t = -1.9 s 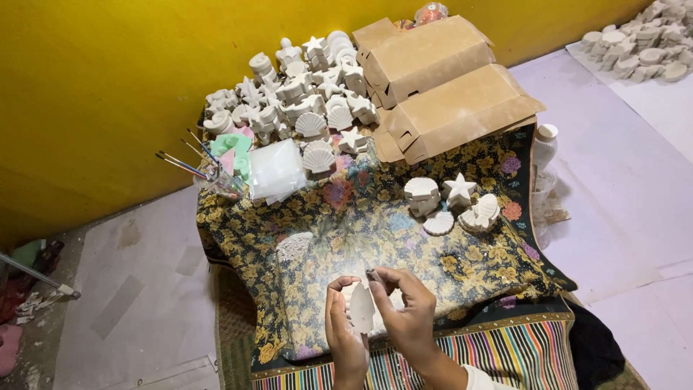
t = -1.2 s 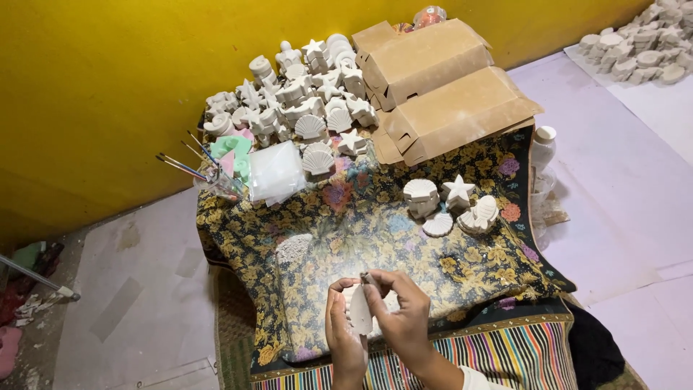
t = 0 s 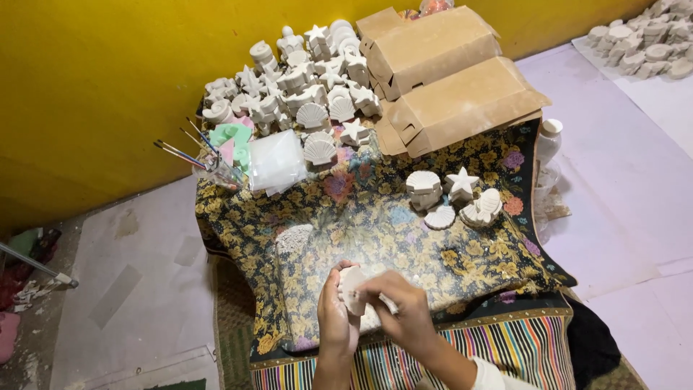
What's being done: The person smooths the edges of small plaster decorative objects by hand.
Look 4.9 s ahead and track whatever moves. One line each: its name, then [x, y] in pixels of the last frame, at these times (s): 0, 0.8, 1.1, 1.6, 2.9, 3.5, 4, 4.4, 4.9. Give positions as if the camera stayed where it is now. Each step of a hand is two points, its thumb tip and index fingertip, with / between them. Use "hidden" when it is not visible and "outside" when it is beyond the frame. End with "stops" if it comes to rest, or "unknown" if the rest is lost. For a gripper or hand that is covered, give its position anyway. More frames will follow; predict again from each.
small gray scraping tool: [358, 296] [351, 310] [351, 287] [356, 308] [364, 281] [354, 297] [354, 287] [361, 283] [359, 279]
right hand: [371, 301]/[357, 291] [368, 316]/[355, 307] [368, 289]/[355, 283] [364, 305]/[357, 304] [377, 287]/[364, 275] [369, 297]/[354, 293] [361, 301]/[358, 282] [364, 293]/[360, 276] [359, 292]/[359, 274]

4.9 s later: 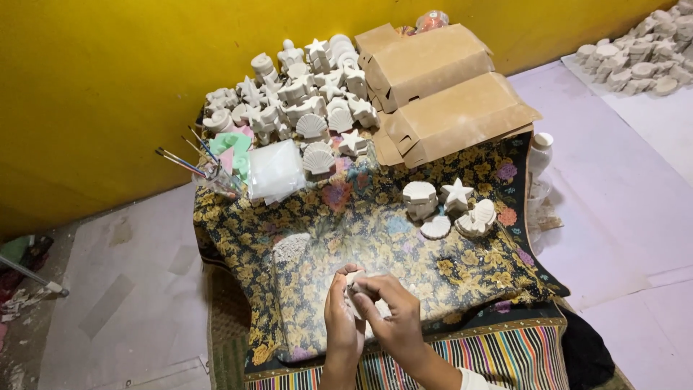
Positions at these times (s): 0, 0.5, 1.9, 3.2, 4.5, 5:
white plaster scallop shell: [356, 295] [360, 296] [358, 292] [352, 292] [342, 293] [345, 297]
small gray scraping tool: [355, 288] [366, 275] [367, 281] [360, 283] hidden [366, 300]
left hand: [339, 278]/[359, 267] [343, 279]/[360, 266] [342, 275]/[358, 264] [335, 275]/[349, 264] [315, 305]/[337, 267] [305, 296]/[333, 264]
right hand: [355, 300]/[355, 283] [367, 282]/[367, 268] [365, 290]/[364, 277] [370, 288]/[362, 277] [375, 300]/[350, 281] [370, 307]/[354, 274]

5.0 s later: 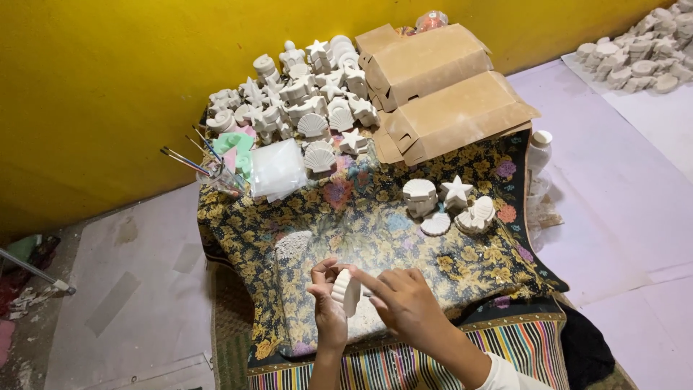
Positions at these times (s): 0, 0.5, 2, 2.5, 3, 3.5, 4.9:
small gray scraping tool: [367, 294] [373, 314] [375, 320] [376, 321] hidden hidden [390, 301]
left hand: [308, 290]/[335, 259] [302, 278]/[336, 258] [314, 262]/[348, 259] [330, 272]/[345, 256] [327, 274]/[329, 254] [332, 278]/[321, 259] [354, 287]/[329, 264]
right hand: [371, 301]/[355, 268] [380, 318]/[357, 263] [381, 321]/[348, 262] [379, 331]/[341, 279] [386, 328]/[347, 288] [383, 327]/[346, 281] [394, 303]/[358, 260]

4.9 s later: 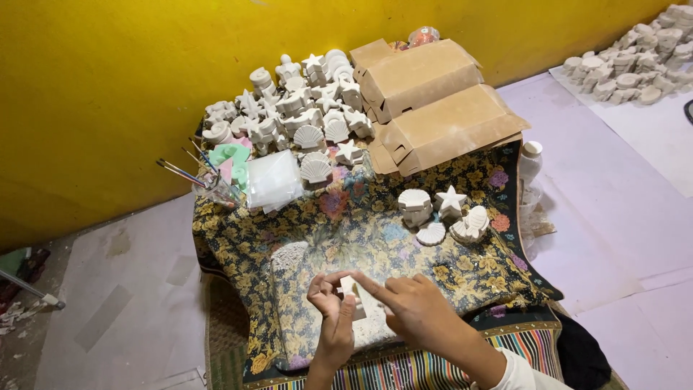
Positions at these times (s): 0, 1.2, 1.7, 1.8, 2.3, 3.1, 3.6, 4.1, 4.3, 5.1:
small gray scraping tool: [387, 310] [376, 344] [341, 301] [343, 301] [348, 303] [351, 302] [351, 281] [349, 287] [346, 314] [342, 312]
left hand: [351, 296]/[326, 273] [326, 275]/[335, 257] [329, 279]/[331, 260] [328, 282]/[331, 263] [329, 284]/[334, 266] [329, 285]/[333, 265] [330, 283]/[337, 264] [333, 282]/[344, 263] [327, 280]/[338, 261] [324, 280]/[334, 262]
right hand: [391, 311]/[355, 269] [387, 343]/[338, 309] [354, 315]/[343, 298] [353, 315]/[344, 299] [355, 314]/[349, 298] [356, 308]/[349, 300] [359, 291]/[353, 278] [352, 296]/[348, 284] [356, 320]/[345, 311] [351, 321]/[343, 310]

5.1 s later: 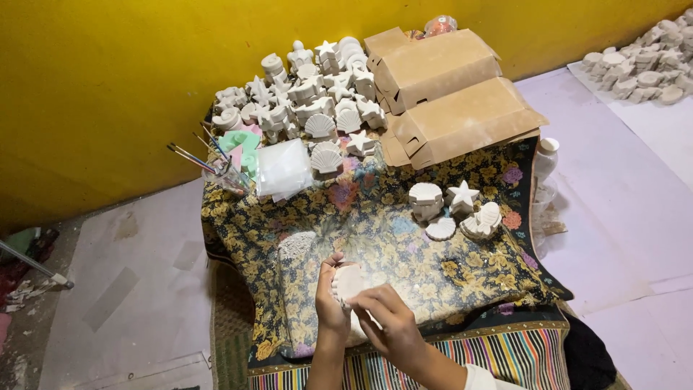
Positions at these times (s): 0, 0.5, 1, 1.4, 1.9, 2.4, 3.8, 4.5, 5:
small gray scraping tool: [350, 305] [353, 307] [362, 294] [358, 307] [363, 292] [362, 278] [345, 302] [375, 298] [395, 295]
right hand: [358, 315]/[351, 304] [365, 316]/[353, 303] [369, 299]/[362, 295] [364, 311]/[356, 304] [372, 295]/[362, 292] [374, 285]/[363, 273] [353, 311]/[343, 299] [377, 335]/[345, 296] [397, 298]/[389, 242]

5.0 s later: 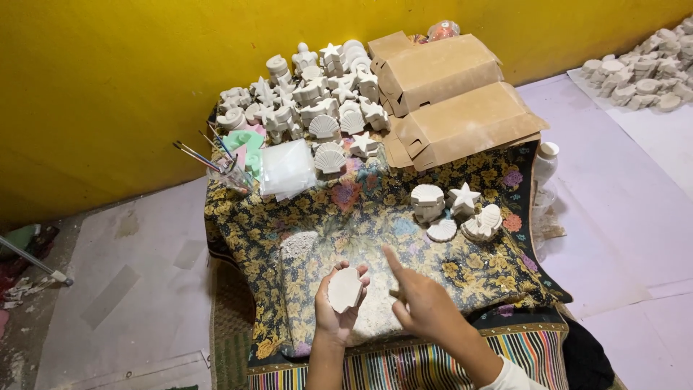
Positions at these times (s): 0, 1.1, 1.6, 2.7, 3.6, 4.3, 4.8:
small gray scraping tool: [395, 294] hidden hidden hidden [383, 312] [378, 314] [381, 299]
left hand: [334, 273]/[345, 263] [336, 275]/[340, 257] [338, 274]/[344, 256] [334, 275]/[341, 257] [334, 281]/[338, 260] [330, 289]/[338, 261] [312, 280]/[335, 255]
right hand: [397, 297]/[390, 241] [382, 341]/[358, 284] [377, 334]/[350, 287] [378, 343]/[346, 301] [386, 317]/[381, 255] [388, 320]/[350, 276] [388, 308]/[358, 264]

